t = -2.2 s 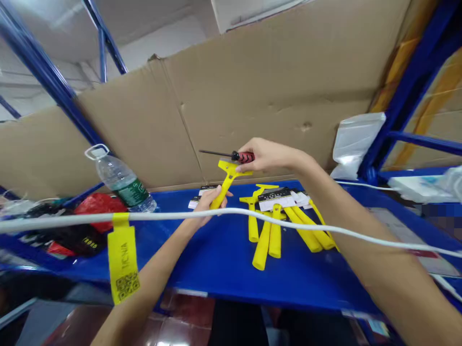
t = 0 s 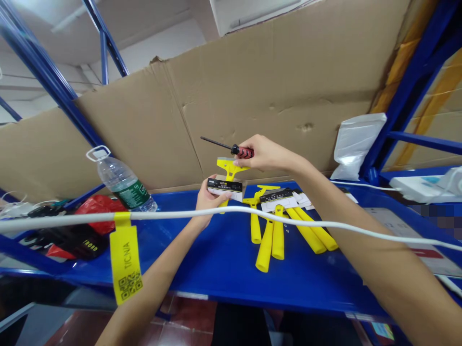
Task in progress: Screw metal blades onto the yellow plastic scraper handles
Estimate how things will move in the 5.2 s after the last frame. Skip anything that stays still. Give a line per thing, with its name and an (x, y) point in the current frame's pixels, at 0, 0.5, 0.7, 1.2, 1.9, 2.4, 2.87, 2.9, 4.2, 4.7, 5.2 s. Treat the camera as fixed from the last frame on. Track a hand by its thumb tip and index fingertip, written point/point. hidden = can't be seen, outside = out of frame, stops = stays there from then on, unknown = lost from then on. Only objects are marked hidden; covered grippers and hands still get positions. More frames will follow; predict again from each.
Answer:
red and black screwdriver: (235, 150) (233, 159) (232, 160) (235, 157) (232, 164) (236, 156) (235, 164) (235, 164) (232, 155) (230, 165) (230, 165)
yellow scraper with blade: (229, 179) (228, 202) (228, 202) (237, 205) (229, 208) (222, 203) (225, 208) (224, 208) (221, 206) (220, 211) (228, 214)
black and white cardboard sleeve: (225, 188) (231, 190) (231, 191) (240, 190) (237, 188) (227, 181) (234, 186) (235, 186) (227, 179) (224, 181) (236, 187)
left hand: (232, 192)/(218, 176) (229, 188)/(224, 187) (227, 184)/(226, 187) (240, 194)/(242, 201) (240, 194)/(236, 195) (229, 185)/(228, 190) (235, 188)/(233, 201) (235, 188)/(233, 203) (226, 183)/(227, 196) (225, 181)/(224, 193) (236, 194)/(239, 212)
right hand: (237, 165)/(245, 164) (236, 175)/(244, 173) (238, 174)/(248, 171) (243, 173)/(252, 168) (241, 178)/(248, 177) (232, 171)/(247, 169) (237, 178)/(245, 172) (237, 178)/(244, 172) (241, 172)/(233, 170) (243, 177)/(230, 175) (235, 183)/(242, 176)

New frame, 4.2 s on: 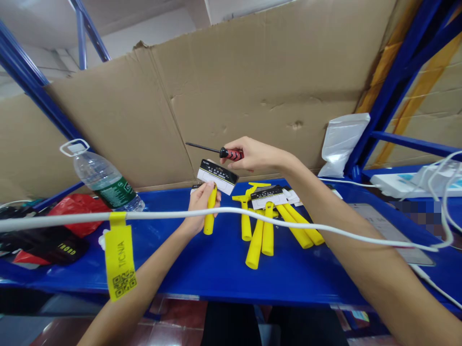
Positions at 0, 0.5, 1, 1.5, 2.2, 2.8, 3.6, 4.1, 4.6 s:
red and black screwdriver: (223, 152) (220, 162) (220, 162) (257, 122) (253, 143) (242, 183) (254, 182) (281, 167) (289, 167)
yellow scraper with blade: (212, 204) (210, 209) (218, 212) (260, 203) (263, 205) (257, 229) (262, 233) (283, 231) (286, 231)
black and white cardboard sleeve: (217, 176) (214, 179) (227, 185) (263, 156) (263, 171) (249, 200) (262, 202) (290, 197) (294, 196)
yellow plastic scraper handle: (256, 239) (256, 239) (256, 239) (254, 238) (251, 237) (233, 235) (232, 233) (231, 228) (231, 228)
yellow scraper with cardboard sleeve: (269, 227) (269, 227) (269, 227) (269, 227) (284, 225) (265, 230) (265, 230) (282, 237) (292, 239)
left hand: (217, 180)/(217, 194) (216, 178)/(215, 191) (227, 192)/(230, 209) (263, 235)/(266, 239) (278, 264)/(275, 228) (253, 263)/(251, 231) (251, 257)/(250, 233) (263, 239)/(270, 226) (281, 240)/(292, 225)
right hand: (232, 169)/(224, 166) (234, 174)/(221, 172) (226, 181)/(233, 173) (254, 149)/(268, 142) (257, 164)/(261, 159) (243, 198)/(247, 190) (257, 205)/(260, 189) (281, 191)/(294, 179) (288, 190)/(304, 177)

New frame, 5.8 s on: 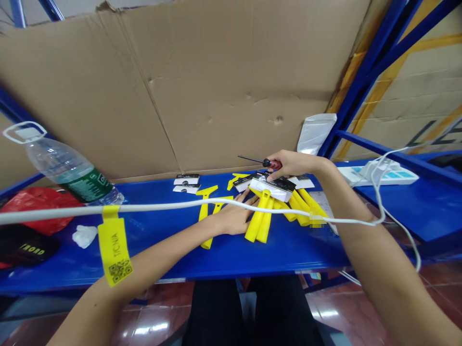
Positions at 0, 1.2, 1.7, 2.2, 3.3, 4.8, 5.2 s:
red and black screwdriver: (266, 162) (271, 163) (261, 167) (254, 164) (241, 174) (237, 184) (244, 174)
black and white cardboard sleeve: (271, 186) (276, 187) (266, 188) (261, 188) (249, 191) (240, 192) (240, 192)
yellow plastic scraper handle: (204, 205) (204, 205) (204, 205) (204, 205) (204, 205) (194, 201) (191, 200)
left hand: (256, 224)/(265, 203) (266, 219)/(277, 204) (253, 217)/(263, 202) (259, 219)/(269, 214) (251, 239)/(252, 216) (208, 203)/(202, 202) (197, 197)/(195, 187)
right hand: (265, 182)/(276, 170) (269, 183)/(280, 171) (261, 183)/(270, 173) (255, 183)/(264, 171) (242, 186)/(247, 177) (234, 190)/(243, 189) (231, 178)/(240, 184)

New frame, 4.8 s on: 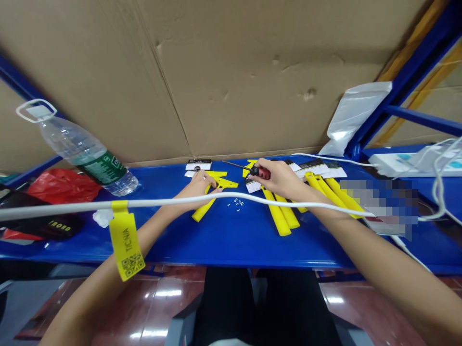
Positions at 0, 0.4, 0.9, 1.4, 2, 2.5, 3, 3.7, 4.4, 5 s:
red and black screwdriver: (255, 170) (265, 159) (270, 154) (263, 151) (248, 158) (243, 117) (240, 136) (241, 140) (241, 147) (244, 133)
yellow plastic scraper handle: (206, 187) (204, 186) (197, 171) (201, 180) (197, 178) (198, 183) (199, 190) stops
thin metal blade: hidden hidden hidden hidden hidden (231, 144) (244, 154) (241, 156) (243, 156) (245, 156)
left hand: (221, 190)/(215, 189) (209, 183)/(208, 172) (203, 160)/(203, 161) (208, 165)/(208, 171) (204, 164)/(203, 170) (207, 168)/(205, 171) (213, 171)/(212, 182) (215, 174)/(214, 184) stops
right hand: (250, 177)/(262, 175) (250, 163)/(258, 170) (252, 156)/(259, 166) (261, 163)/(262, 160) (252, 173)/(255, 164) (224, 135)/(244, 130) (234, 148)/(239, 147) (238, 150)/(243, 149) (239, 155)/(240, 156) (237, 144)/(240, 144)

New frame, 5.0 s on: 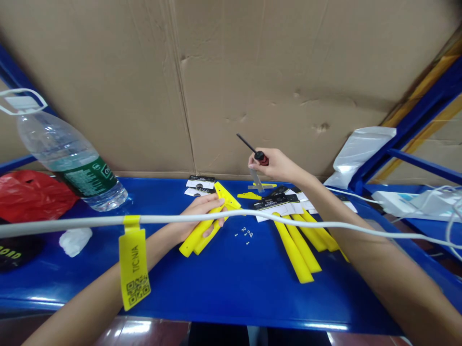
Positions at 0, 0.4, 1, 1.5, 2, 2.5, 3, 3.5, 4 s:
red and black screwdriver: (258, 156) (239, 166) (236, 174) (230, 177) (243, 178) (242, 181) (245, 158) (240, 161) (229, 177)
yellow plastic scraper handle: (206, 218) (209, 225) (202, 231) (199, 236) (198, 225) (199, 225) (199, 227) (198, 227) (199, 231)
thin metal blade: (257, 180) (238, 203) (238, 209) (233, 211) (215, 189) (218, 191) (218, 192) (220, 193) (233, 208)
yellow plastic clamp plate: (249, 196) (249, 196) (249, 196) (250, 197) (251, 198) (241, 191) (239, 172) (230, 184) (222, 198)
left hand: (228, 200)/(224, 211) (233, 209)/(237, 211) (236, 210)/(231, 230) (235, 209)/(220, 241) (223, 189)/(212, 220) (226, 192)/(216, 219) (225, 192)/(215, 217) (227, 195)/(220, 217) (232, 207)/(222, 223)
right hand: (250, 166)/(253, 167) (226, 185)/(241, 178) (225, 193)/(243, 183) (219, 198)/(228, 192) (239, 196)/(246, 189) (241, 193)/(247, 189) (224, 173)/(240, 172) (224, 182)/(224, 171) (210, 196)/(221, 189)

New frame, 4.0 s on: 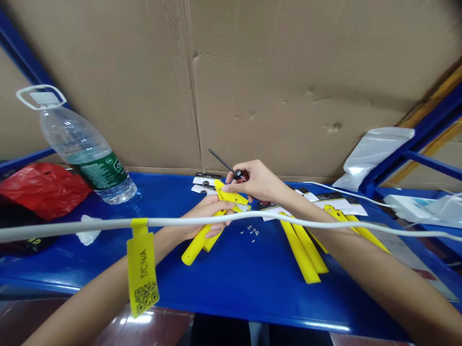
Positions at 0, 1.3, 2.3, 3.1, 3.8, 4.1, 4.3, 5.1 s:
red and black screwdriver: (238, 174) (236, 181) (255, 187) (267, 185) (284, 199) (285, 193) (287, 191) (289, 208)
yellow plastic scraper handle: (206, 226) (212, 225) (220, 233) (219, 229) (219, 217) (218, 221) (218, 223) (217, 230)
thin metal blade: (240, 205) (243, 201) (257, 215) (240, 192) (230, 183) (231, 187) (236, 191) (241, 200)
yellow plastic clamp plate: (231, 194) (231, 197) (238, 202) (234, 197) (224, 188) (226, 192) (230, 194) (235, 201)
left hand: (239, 204)/(229, 219) (238, 198)/(233, 214) (246, 211)/(250, 230) (247, 208)/(247, 223) (235, 191)/(240, 201) (236, 195)/(239, 200) (238, 198)/(240, 206) (243, 206)/(245, 215)
right hand: (218, 192)/(228, 186) (222, 192)/(229, 191) (233, 200)/(241, 197) (250, 191)/(254, 193) (279, 209)/(266, 191) (287, 213)/(282, 194) (296, 199)/(297, 190) (296, 196)/(310, 186)

